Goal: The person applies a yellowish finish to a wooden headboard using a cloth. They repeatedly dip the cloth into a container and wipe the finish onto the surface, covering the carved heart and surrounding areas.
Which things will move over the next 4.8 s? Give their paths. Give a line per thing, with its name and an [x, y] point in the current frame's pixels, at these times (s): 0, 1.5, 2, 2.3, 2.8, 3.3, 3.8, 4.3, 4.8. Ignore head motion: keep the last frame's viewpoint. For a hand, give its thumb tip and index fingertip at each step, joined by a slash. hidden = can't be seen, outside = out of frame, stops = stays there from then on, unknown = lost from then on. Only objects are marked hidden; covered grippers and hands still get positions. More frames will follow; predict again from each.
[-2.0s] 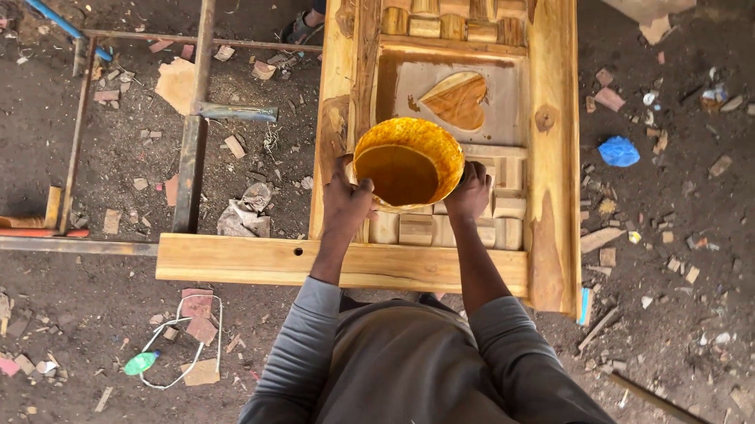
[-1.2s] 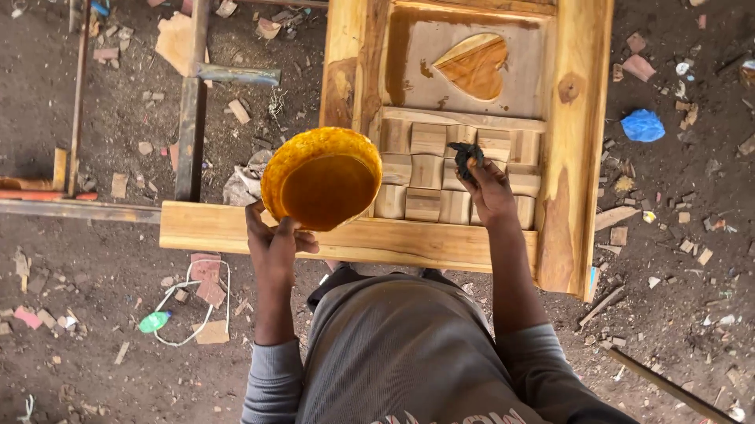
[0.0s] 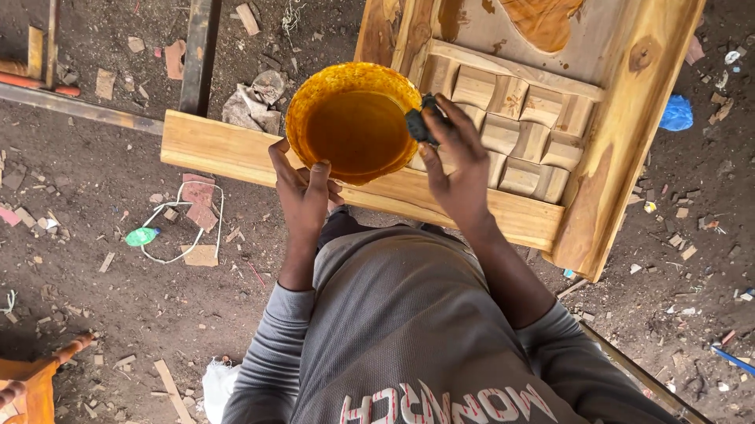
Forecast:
dark wadded cloth: [425, 122] [446, 121] [435, 130] [431, 133] [437, 135] [378, 156] [379, 163] stops
right hand: [430, 143]/[430, 114] [456, 129]/[449, 90] [441, 137]/[450, 114] [426, 152]/[439, 116] [443, 146]/[438, 121] [387, 152]/[363, 123] [383, 169]/[361, 153] [378, 187]/[358, 167] [383, 177]/[363, 166]

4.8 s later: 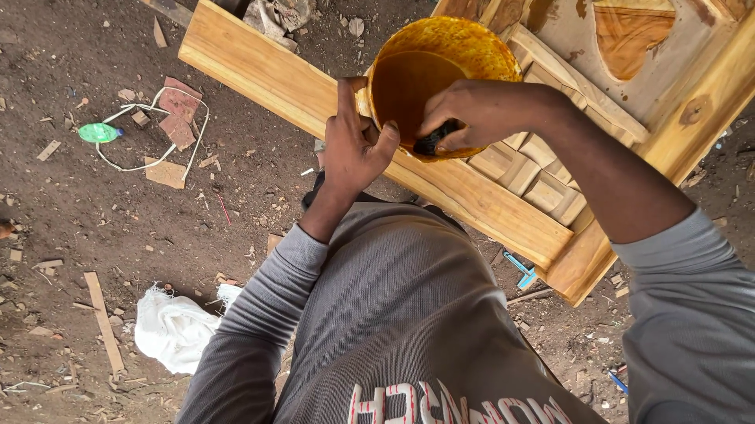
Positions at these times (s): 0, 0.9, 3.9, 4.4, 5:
yellow stained plastic container: [439, 80] [445, 85] hidden [425, 102] [440, 92]
dark wadded cloth: [434, 138] hidden hidden [553, 112] [510, 34]
right hand: [441, 153]/[420, 136] [430, 72]/[439, 83] [393, 50]/[399, 42] [538, 129]/[559, 108] [508, 37]/[513, 23]

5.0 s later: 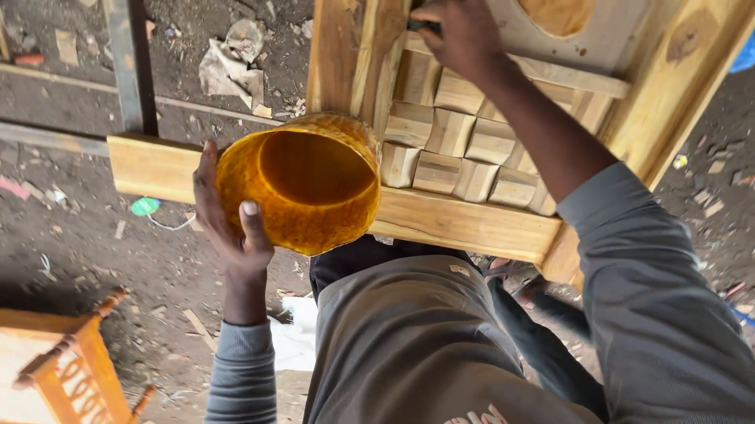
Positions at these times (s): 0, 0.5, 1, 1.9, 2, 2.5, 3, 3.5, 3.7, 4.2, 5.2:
dark wadded cloth: [421, 25] [433, 24] hidden hidden hidden hidden hidden [516, 13] hidden hidden hidden
left hand: [248, 202]/[208, 145] [240, 199]/[208, 145] [245, 203]/[215, 149] [242, 211]/[200, 162] [248, 215]/[204, 168] [245, 210]/[200, 158] [253, 192]/[213, 152] [255, 193]/[221, 148] [256, 190]/[220, 149] [256, 191]/[224, 149] [258, 191]/[229, 152]
right hand: [420, 28]/[420, 11] [442, 32]/[433, 16] [528, 48]/[504, 46] [454, 56]/[437, 49] [476, 60]/[456, 55] [603, 79]/[577, 76] [521, 28]/[503, 17] [520, 7]/[514, 0] outside outside outside

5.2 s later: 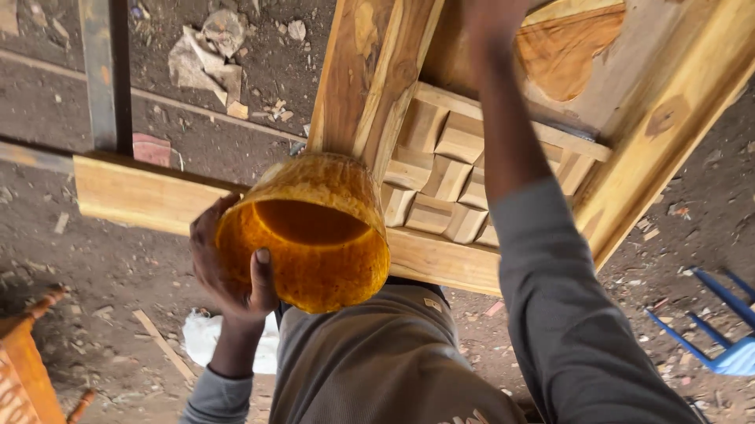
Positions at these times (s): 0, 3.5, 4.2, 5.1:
yellow stained plastic container: [304, 233] [283, 206] [303, 231] [304, 242]
dark wadded cloth: hidden [441, 195] [402, 225] [399, 234]
left hand: [260, 251]/[228, 203] [243, 221]/[198, 166] [263, 237]/[219, 187] [263, 254]/[230, 192]
right hand: [462, 3]/outside [421, 215]/[443, 176] [393, 248]/[407, 212] [396, 252]/[408, 208]

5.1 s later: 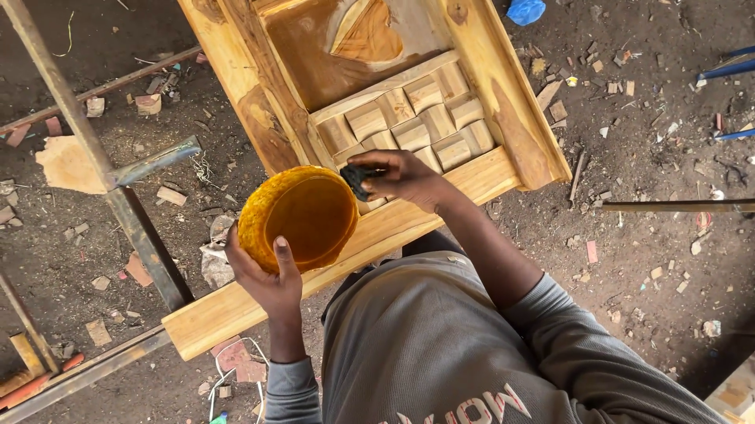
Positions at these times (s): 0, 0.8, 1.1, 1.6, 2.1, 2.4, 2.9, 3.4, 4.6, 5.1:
yellow stained plastic container: [300, 219] [281, 222] [281, 228] [294, 217] [291, 226] [290, 227] [293, 226] [293, 223] [291, 221] [282, 224]
dark wadded cloth: [359, 179] [352, 179] [334, 175] [361, 174] [350, 186] [340, 189] [345, 186] [342, 196] [338, 235] [325, 248]
left hand: [277, 236]/[238, 222] [270, 240]/[226, 236] [265, 246]/[224, 231] [277, 244]/[236, 235] [269, 246]/[231, 232] [268, 246]/[228, 232] [269, 244]/[231, 229] [266, 243]/[232, 228] [261, 247]/[231, 227] [261, 251]/[226, 234]
right hand: [364, 188]/[351, 162] [349, 197]/[344, 167] [331, 194]/[329, 154] [366, 195]/[357, 156] [361, 197]/[348, 169] [353, 201]/[336, 174] [348, 200]/[335, 174] [360, 202]/[328, 187] [356, 233]/[329, 242] [344, 251]/[328, 261]

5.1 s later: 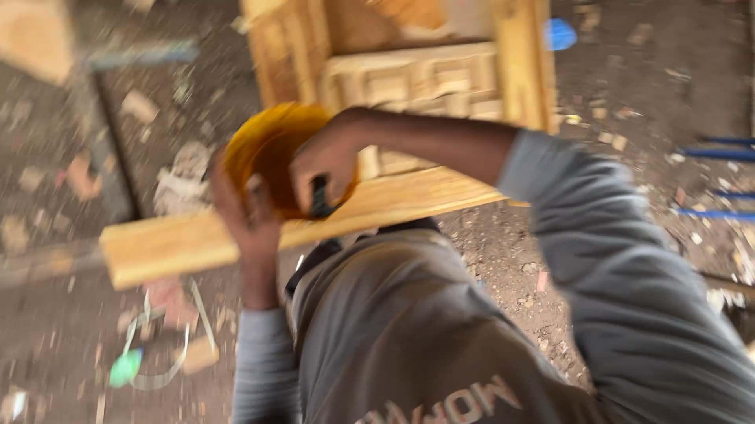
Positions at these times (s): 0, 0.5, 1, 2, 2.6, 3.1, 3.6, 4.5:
yellow stained plastic container: [287, 157] [270, 170] [308, 137] [301, 125] [302, 131] [295, 143] [296, 131] [296, 136]
dark wadded cloth: [320, 197] [288, 190] hidden hidden [309, 124] [296, 113] [313, 108] [388, 92]
left hand: [257, 177]/[224, 148] [234, 177]/[207, 155] [285, 160]/[252, 131] [263, 145]/[227, 116] [263, 152]/[228, 124] [256, 159]/[221, 124] [257, 154]/[222, 117] [247, 158]/[220, 136]
right hand: [338, 206]/[318, 211] [295, 192]/[283, 189] [313, 131]/[301, 128] [299, 111]/[294, 106] [318, 116]/[325, 114] [303, 125]/[279, 101] [322, 117]/[308, 91] [393, 96]/[382, 84]

